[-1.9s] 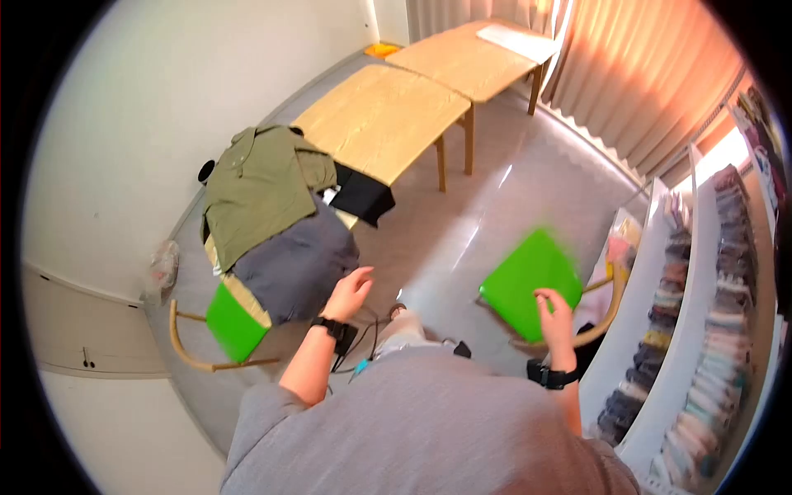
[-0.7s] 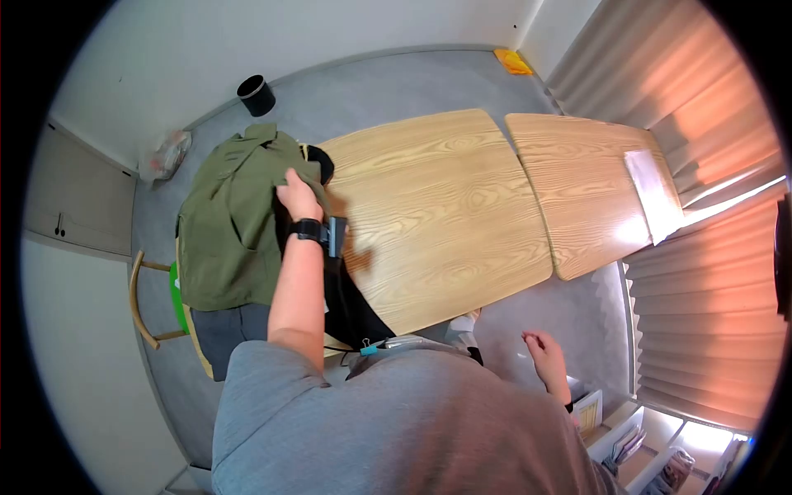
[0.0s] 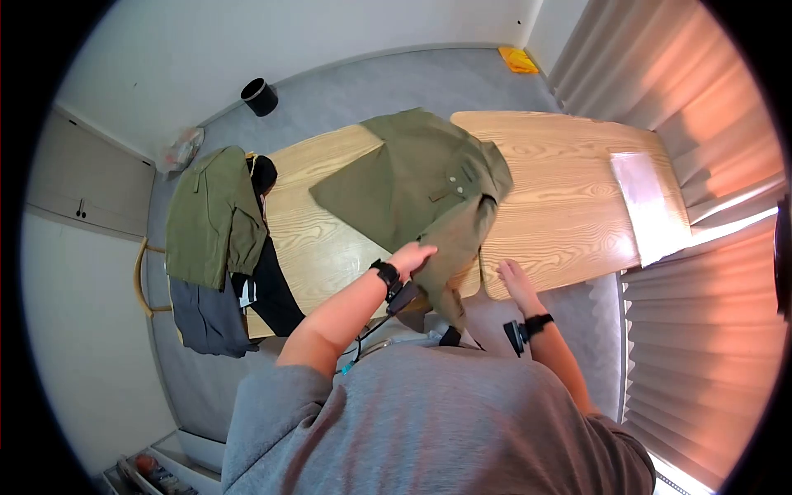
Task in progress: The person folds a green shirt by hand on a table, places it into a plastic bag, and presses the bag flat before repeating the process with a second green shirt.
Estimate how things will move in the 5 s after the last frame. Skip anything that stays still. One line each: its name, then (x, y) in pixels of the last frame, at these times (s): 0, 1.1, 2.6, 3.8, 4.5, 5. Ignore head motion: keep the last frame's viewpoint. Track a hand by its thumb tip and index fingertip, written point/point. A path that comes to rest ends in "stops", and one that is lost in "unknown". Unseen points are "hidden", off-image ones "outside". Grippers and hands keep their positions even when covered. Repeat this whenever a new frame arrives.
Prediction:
olive green shirt with snap buttons: (421, 186) (429, 194) (418, 215) (416, 232) (412, 207) (412, 206)
left hand: (437, 244)/(438, 248) (377, 172)/(377, 174) (345, 290)/(335, 292) (334, 293)/(328, 289) (311, 255)/(325, 260) (323, 243)/(321, 237)
right hand: (501, 260)/(502, 256) (477, 262)/(476, 264) (514, 243)/(526, 240) (494, 294)/(487, 297) (492, 230)/(484, 236) (489, 270)/(507, 260)

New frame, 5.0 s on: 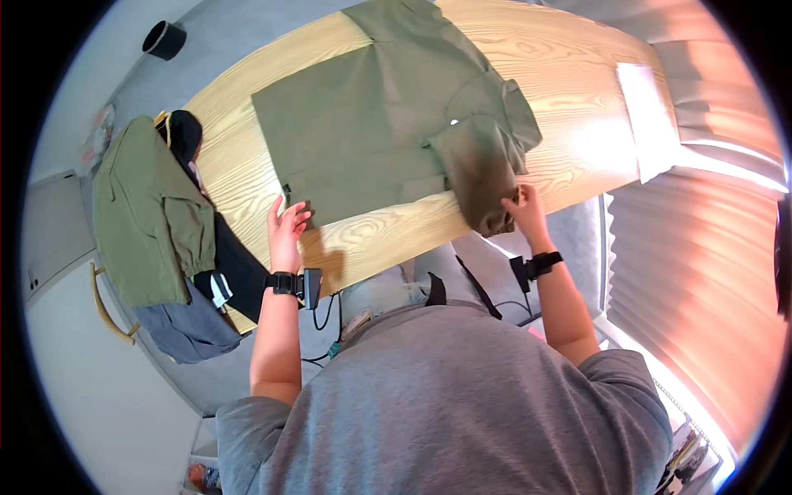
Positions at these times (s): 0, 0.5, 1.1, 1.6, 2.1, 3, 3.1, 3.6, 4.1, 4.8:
olive green shirt with snap buttons: (396, 124) (438, 117) (450, 106) (430, 121) (433, 121) (468, 111) (473, 117) (423, 127) (419, 138) (417, 128)
left hand: (291, 206)/(283, 194) (442, 157)/(440, 153) (403, 62)/(417, 63) (356, 191)/(335, 170) (366, 177)/(349, 150) (435, 65)/(443, 53) (416, 64)/(436, 47) (346, 221)/(353, 194) (342, 212)/(345, 202) (359, 194)/(349, 164)
right hand: (503, 196)/(519, 182) (489, 152)/(476, 140) (526, 150)/(519, 150) (523, 160)/(532, 160) (536, 164)/(542, 165) (525, 164)/(533, 156) (527, 165)/(533, 159) (527, 167)/(533, 162) (527, 171)/(531, 163) (479, 158)/(481, 133)

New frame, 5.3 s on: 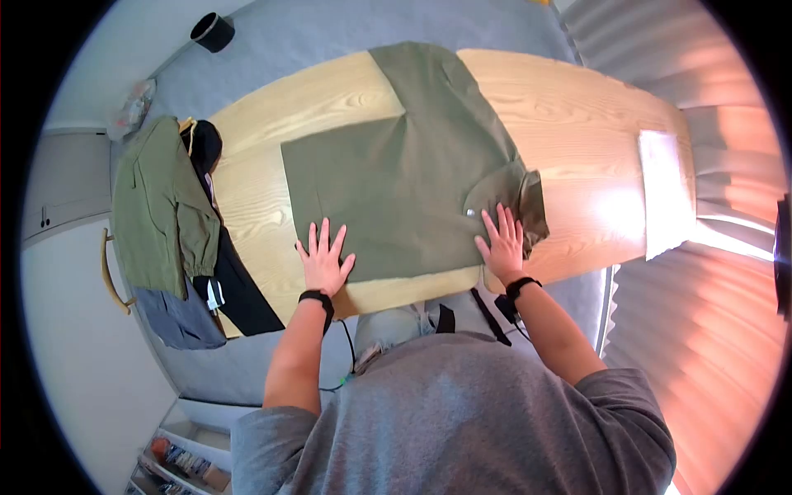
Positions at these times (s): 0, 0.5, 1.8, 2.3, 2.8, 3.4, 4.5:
olive green shirt with snap buttons: (408, 192) (404, 177) (414, 214) (439, 207) (442, 210) (447, 218) (414, 221)
left hand: (350, 255)/(342, 227) (296, 162)/(293, 139) (319, 212)/(337, 195) (425, 223)/(459, 223) (422, 279)/(438, 268) (439, 324)/(460, 309) (310, 205)/(301, 196)
right hand: (478, 238)/(485, 210) (464, 76)/(475, 71) (476, 152)/(471, 157) (464, 260)/(453, 250) (519, 164)/(517, 142) (519, 165)/(514, 162) (509, 159)/(516, 158)

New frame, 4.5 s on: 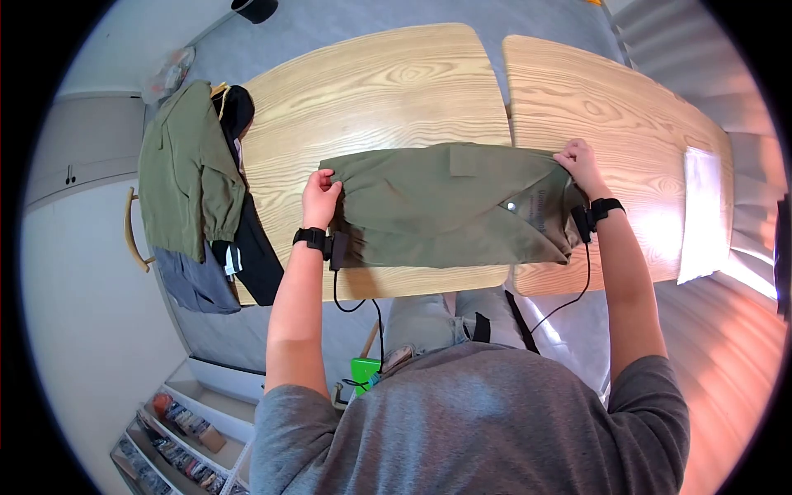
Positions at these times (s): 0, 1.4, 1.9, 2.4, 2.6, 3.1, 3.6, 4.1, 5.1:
olive green shirt with snap buttons: (448, 207) (431, 210) (427, 209) (439, 205) (474, 201) (499, 201) (498, 201) (502, 199) (467, 186)
left hand: (340, 179)/(331, 169) (343, 197)/(323, 201) (335, 207)/(339, 218) (358, 221)/(356, 205) (411, 218)/(400, 199) (467, 209)/(458, 195) (421, 204)/(427, 195) (464, 214)/(480, 192) (393, 204)/(381, 197)
right hand: (555, 155)/(562, 154) (411, 204)/(412, 175) (408, 213)/(411, 183) (401, 227)/(404, 199) (411, 229)/(409, 206) (488, 202)/(472, 198) (474, 212)/(482, 201) (477, 207)/(481, 201) (454, 247)/(445, 222)

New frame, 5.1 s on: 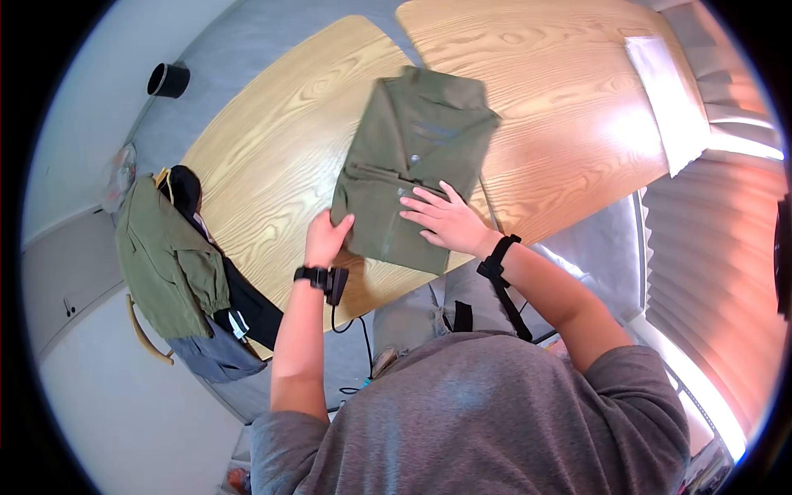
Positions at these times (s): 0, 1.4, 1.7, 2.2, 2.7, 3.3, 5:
olive green shirt with snap buttons: (415, 167) (345, 191) (333, 181) (333, 183) (324, 185) (328, 177) (342, 176)
left hand: (352, 214)/(340, 211) (315, 243)/(321, 229) (275, 205)/(295, 203) (293, 223)/(293, 215) (325, 197)/(308, 170) stops
right hand: (425, 230)/(406, 211) (416, 212)/(392, 195) (384, 165)/(402, 170) (381, 164)/(403, 168) (331, 177)/(318, 153) (356, 178)/(342, 153) (522, 145)/(521, 136)

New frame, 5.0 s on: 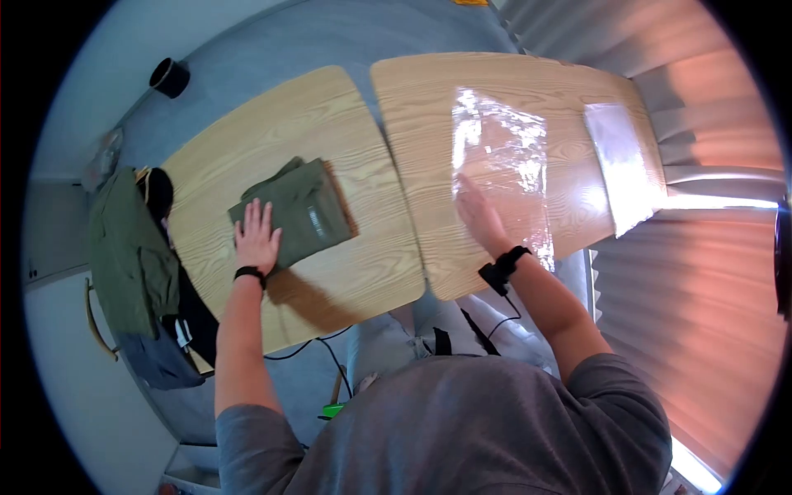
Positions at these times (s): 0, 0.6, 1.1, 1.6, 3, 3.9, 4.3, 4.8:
olive green shirt with snap buttons: (295, 213) (296, 218) (271, 218) (276, 247) (285, 256) (555, 310) (513, 285) (419, 273)
clear plastic bag: (501, 173) (428, 183) (431, 186) (431, 186) (431, 186) (441, 185) (345, 206) (263, 215)
left hand: (277, 228)/(266, 201) (263, 211)/(250, 180) (248, 234)/(245, 221) (281, 302)/(284, 294) (320, 324)/(299, 279) (426, 240)/(422, 206) (339, 266)/(323, 239) (290, 270)/(283, 250)
right hand: (459, 203)/(460, 196) (374, 229)/(380, 223) (298, 259)/(307, 227) (356, 227)/(357, 226) (291, 283)/(307, 264) (571, 330)/(569, 314) (535, 302)/(530, 287) (446, 287)/(443, 271)

